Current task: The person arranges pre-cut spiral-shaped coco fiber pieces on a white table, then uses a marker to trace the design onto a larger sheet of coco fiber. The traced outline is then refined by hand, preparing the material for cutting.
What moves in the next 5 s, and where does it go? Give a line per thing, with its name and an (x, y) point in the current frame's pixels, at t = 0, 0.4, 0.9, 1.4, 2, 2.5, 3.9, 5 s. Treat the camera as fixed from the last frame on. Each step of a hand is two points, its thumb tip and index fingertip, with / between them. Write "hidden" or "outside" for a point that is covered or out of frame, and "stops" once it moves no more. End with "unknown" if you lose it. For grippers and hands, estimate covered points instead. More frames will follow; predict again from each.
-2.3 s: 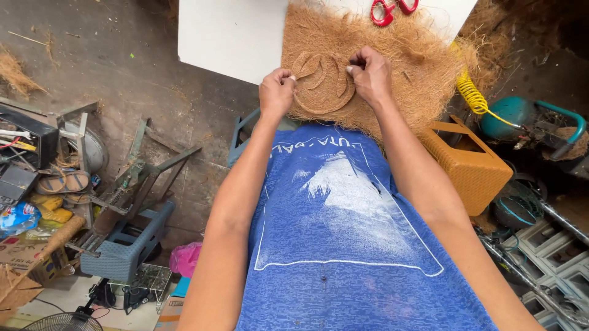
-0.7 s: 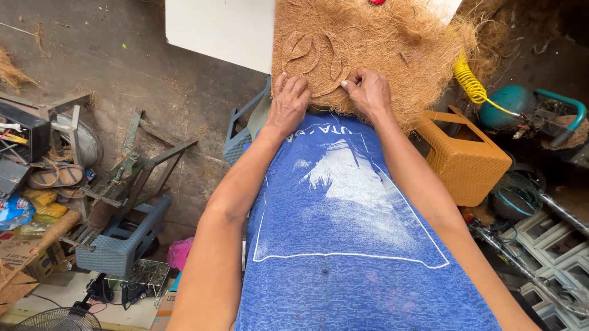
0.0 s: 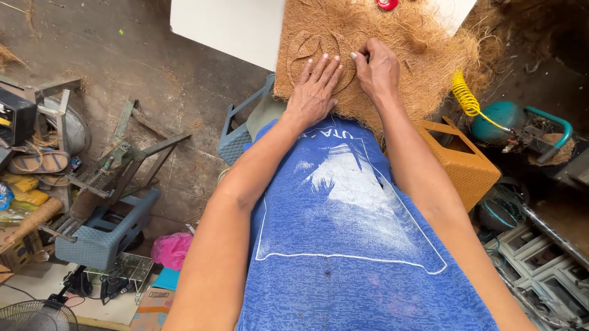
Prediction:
left hand: (339, 102)/(343, 66) (298, 67)/(296, 53) (296, 58)/(289, 40) (295, 87)/(285, 52) (294, 87)/(276, 79) (299, 90)/(290, 81) (327, 111)/(328, 96) (333, 107)/(337, 96)
right hand: (355, 52)/(364, 59) (353, 47)/(361, 53) (347, 49)/(355, 48) (351, 83)/(359, 84) (359, 96)/(365, 94) (313, 123)/(310, 101) (357, 101)/(351, 94) (352, 101)/(347, 90)

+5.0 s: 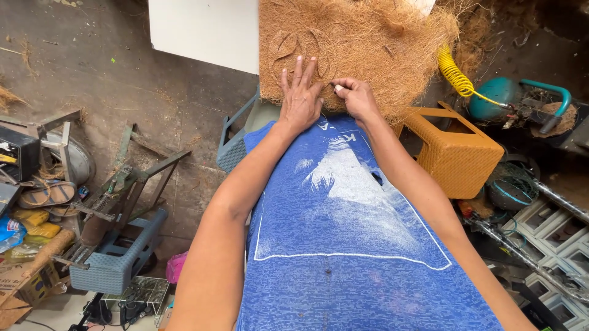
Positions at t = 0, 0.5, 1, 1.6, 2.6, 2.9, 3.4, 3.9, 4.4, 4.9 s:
left hand: (319, 100)/(322, 89) (276, 79)/(271, 63) (275, 64)/(270, 48) (280, 51)/(270, 40) (272, 58)/(294, 30) (276, 56)/(295, 30) (274, 58)/(295, 33) (270, 57)/(296, 35) (286, 52)/(295, 39) (291, 66)/(295, 36)
right hand: (337, 92)/(330, 82) (343, 78)/(343, 73) (336, 62)/(340, 67) (297, 48)/(307, 48) (302, 40)/(305, 39) (316, 44)/(318, 45) (302, 75)/(306, 87) (301, 65)/(296, 68) (299, 60)/(298, 70) (298, 57)/(298, 68)

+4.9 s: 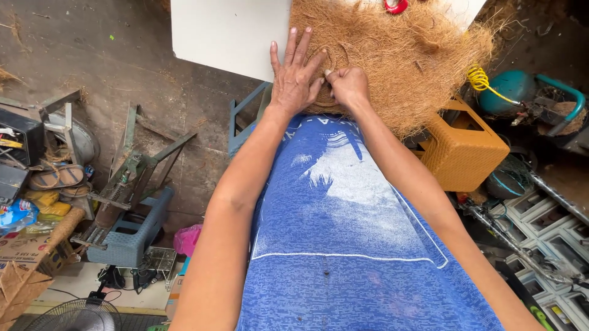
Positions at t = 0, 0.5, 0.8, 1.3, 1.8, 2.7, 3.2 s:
large brown coco fiber sheet: (382, 63) (382, 63) (382, 63) (382, 63) (382, 63) (386, 71) (384, 88)
spiral coco fiber cutout: (329, 68) (329, 68) (329, 68) (329, 68) (329, 68) (329, 68) (326, 83)
left hand: (319, 80)/(327, 52) (319, 81)/(325, 48) (311, 68)/(313, 53) (293, 66)/(289, 43) (320, 123)/(331, 98) (315, 102)/(300, 92) (311, 123)/(301, 108)
right hand: (327, 73)/(328, 86) (338, 61)/(348, 75) (339, 56)/(342, 68) (405, 81)/(403, 86) (352, 120)/(343, 106) (413, 122)/(432, 104) (432, 120)/(448, 117)

